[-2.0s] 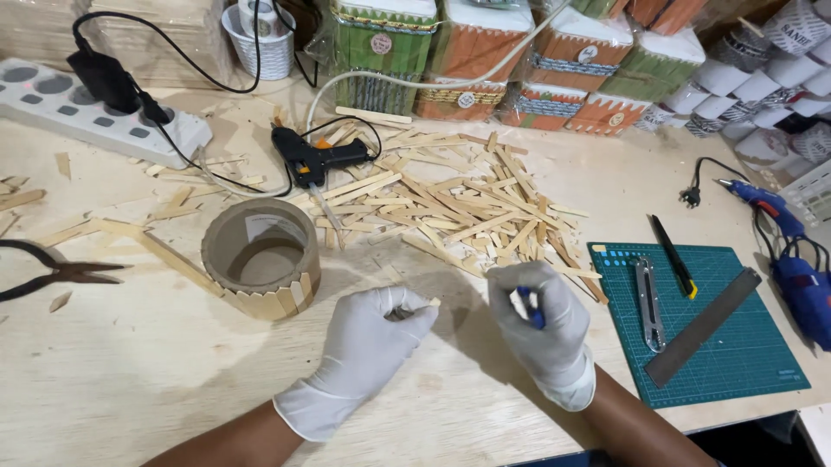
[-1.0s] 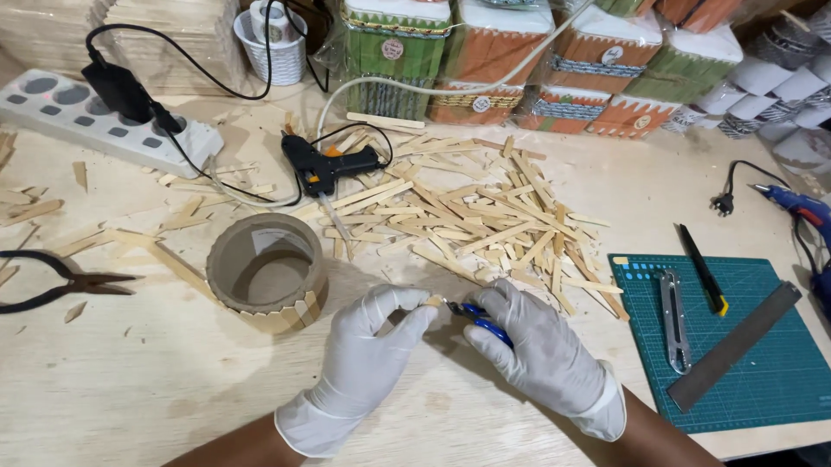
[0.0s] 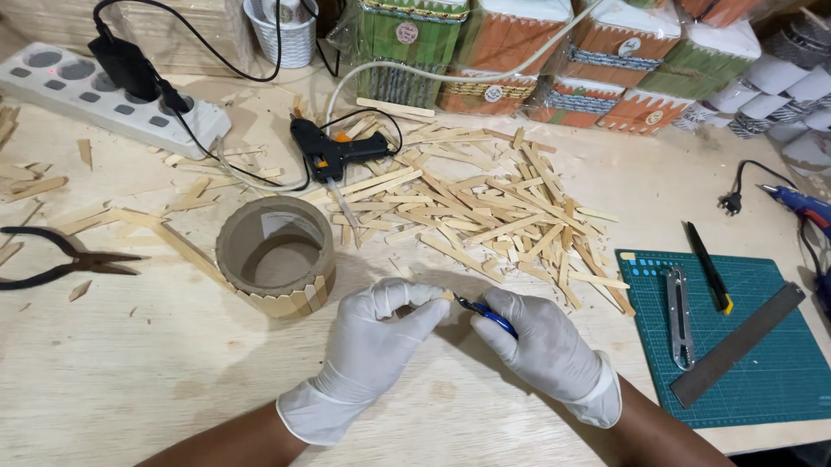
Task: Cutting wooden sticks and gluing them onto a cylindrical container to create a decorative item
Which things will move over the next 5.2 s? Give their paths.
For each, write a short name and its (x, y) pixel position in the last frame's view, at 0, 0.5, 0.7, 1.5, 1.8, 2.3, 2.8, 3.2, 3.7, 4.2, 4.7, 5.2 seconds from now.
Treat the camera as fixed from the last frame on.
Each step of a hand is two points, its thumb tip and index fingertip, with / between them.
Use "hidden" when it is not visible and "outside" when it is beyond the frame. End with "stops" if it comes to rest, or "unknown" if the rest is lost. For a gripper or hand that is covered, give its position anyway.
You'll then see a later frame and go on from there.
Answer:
right hand: (475, 322)/(486, 321) (479, 316)/(465, 295) (479, 318)/(461, 295) (479, 319)/(469, 287) (476, 317)/(472, 278) (472, 317)/(478, 276) (469, 318)/(490, 297) (478, 307)/(475, 286) (476, 313)/(469, 295) (483, 321)/(486, 317) (475, 327)/(457, 313) (473, 327)/(468, 316)

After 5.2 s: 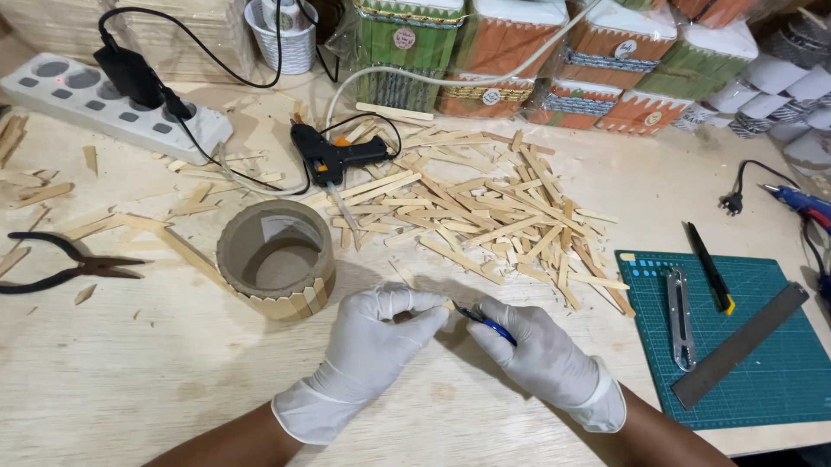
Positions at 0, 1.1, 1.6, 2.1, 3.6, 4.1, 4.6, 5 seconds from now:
flat wooden craft stick: (438, 306) (432, 300) (430, 291) (442, 297) (426, 297) (419, 298) (424, 300) (427, 305)
small blue-handled cutters: (488, 324) (496, 302) (484, 298) (510, 274) (496, 305) (483, 307) (514, 305) (497, 307)
left hand: (445, 312)/(446, 302) (440, 300)/(446, 297) (437, 297)/(432, 282) (462, 313)/(428, 247) (434, 290)/(441, 284) (427, 285)/(439, 297) (432, 292)/(440, 285) (434, 297)/(437, 283)
right hand: (473, 329)/(468, 318) (473, 305)/(476, 296) (471, 310)/(481, 289) (487, 299)/(485, 275) (515, 309)/(495, 292) (494, 329)/(466, 330) (511, 314)/(472, 316) (487, 331)/(487, 310)

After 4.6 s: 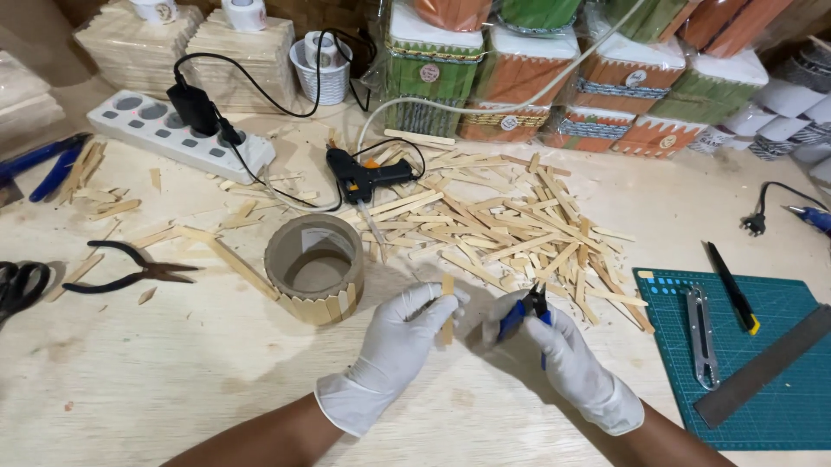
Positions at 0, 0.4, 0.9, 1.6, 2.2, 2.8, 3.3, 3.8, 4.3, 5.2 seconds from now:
flat wooden craft stick: (447, 309) (450, 314) (447, 314) (454, 328) (453, 331) (458, 339) (463, 345) (454, 332) (455, 332) (459, 338)
small blue-handled cutters: (531, 311) (516, 316) (519, 314) (498, 329) (496, 329) (503, 334) (504, 340) (499, 331) stops
left hand: (454, 301)/(462, 295) (456, 306)/(459, 294) (454, 308)/(453, 297) (464, 321)/(461, 307) (462, 324)/(463, 312) (466, 337)/(456, 318) (472, 340)/(464, 332) (462, 324)/(459, 314) (466, 325)/(462, 313) (467, 328)/(469, 316)
right hand: (529, 319)/(492, 322) (507, 339)/(507, 320) (510, 332)/(514, 278) (499, 343)/(480, 308) (494, 344)/(485, 315) (491, 344)/(495, 339) (488, 342)/(490, 328) (496, 340)/(495, 320) (491, 341)/(485, 301) (493, 340)/(488, 307)

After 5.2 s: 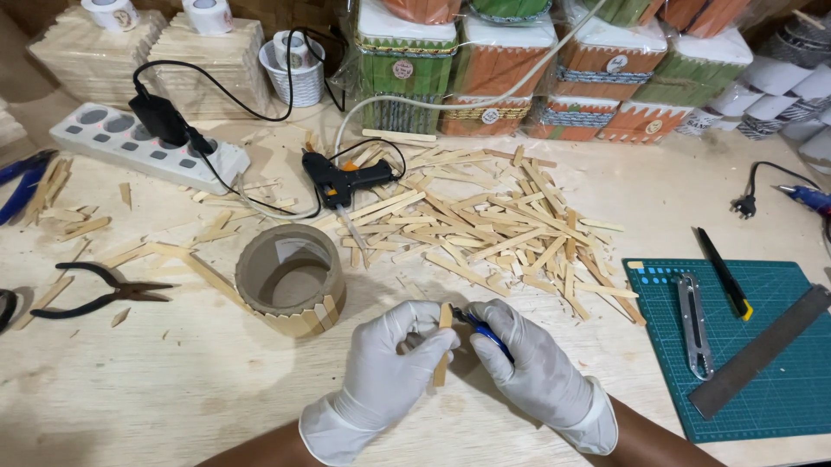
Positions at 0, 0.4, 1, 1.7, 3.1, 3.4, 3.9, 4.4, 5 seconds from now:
flat wooden craft stick: (443, 342) (450, 349) (440, 349) (414, 305) (431, 319) (435, 323) (439, 318) stops
small blue-handled cutters: (484, 331) (487, 339) (493, 330) (500, 285) (474, 339) stops
left hand: (451, 332)/(452, 319) (458, 345)/(451, 332) (451, 340)/(442, 344) (402, 283)/(437, 302) (440, 317)/(447, 333) (442, 322)/(446, 345) (441, 321)/(448, 339) (435, 318)/(448, 329) (436, 322)/(443, 338)
right hand: (478, 342)/(472, 308) (471, 344)/(482, 337) (494, 324)/(487, 354) (502, 302)/(503, 298) (463, 348)/(458, 314) (464, 345)/(460, 318) (470, 339)/(467, 308) (466, 346)/(459, 306) (463, 343)/(460, 315)

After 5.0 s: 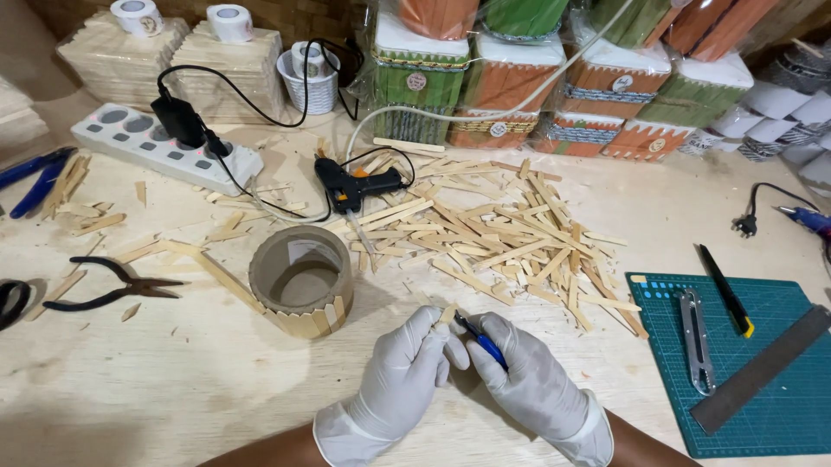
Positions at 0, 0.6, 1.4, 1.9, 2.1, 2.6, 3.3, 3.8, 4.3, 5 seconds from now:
left hand: (444, 327)/(451, 343) (442, 325)/(459, 310) (442, 324)/(453, 332) (450, 330)/(456, 348) (450, 333)/(456, 349) (449, 342)/(456, 354) (437, 322)/(448, 332) stops
right hand: (470, 348)/(467, 321) (469, 348)/(465, 318) (465, 347)/(463, 309) (465, 344)/(478, 348) (464, 343)/(480, 352) (466, 344)/(481, 348) (470, 343)/(482, 329) (472, 344)/(481, 332) (471, 345)/(482, 334) (473, 350)/(474, 333)

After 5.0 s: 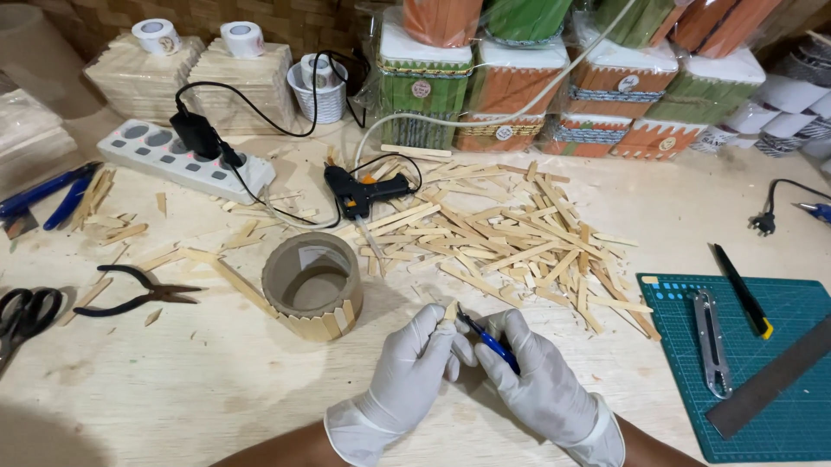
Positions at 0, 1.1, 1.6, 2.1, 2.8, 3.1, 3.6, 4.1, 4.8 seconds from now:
flat wooden craft stick: (448, 317) (452, 322) (457, 326) (461, 329) (444, 330) (447, 319) (462, 323) (477, 334) (450, 333)
small blue-handled cutters: (491, 341) (492, 342) (495, 344) (498, 346) (506, 308) (500, 309) (517, 311) stops
left hand: (452, 324)/(457, 341) (456, 330)/(462, 346) (461, 332)/(464, 351) (462, 336)/(469, 356) (453, 311)/(468, 310) (444, 304)/(459, 304) (467, 302)/(476, 287) (505, 355)/(502, 340) (457, 344)/(471, 330)
right hand: (482, 352)/(484, 336) (482, 350)/(492, 340) (476, 349)/(474, 324) (477, 345)/(490, 349) (490, 317)/(507, 292) (470, 329)/(494, 277) (467, 351)/(468, 342) (466, 376)/(475, 356) (386, 195)/(370, 168)

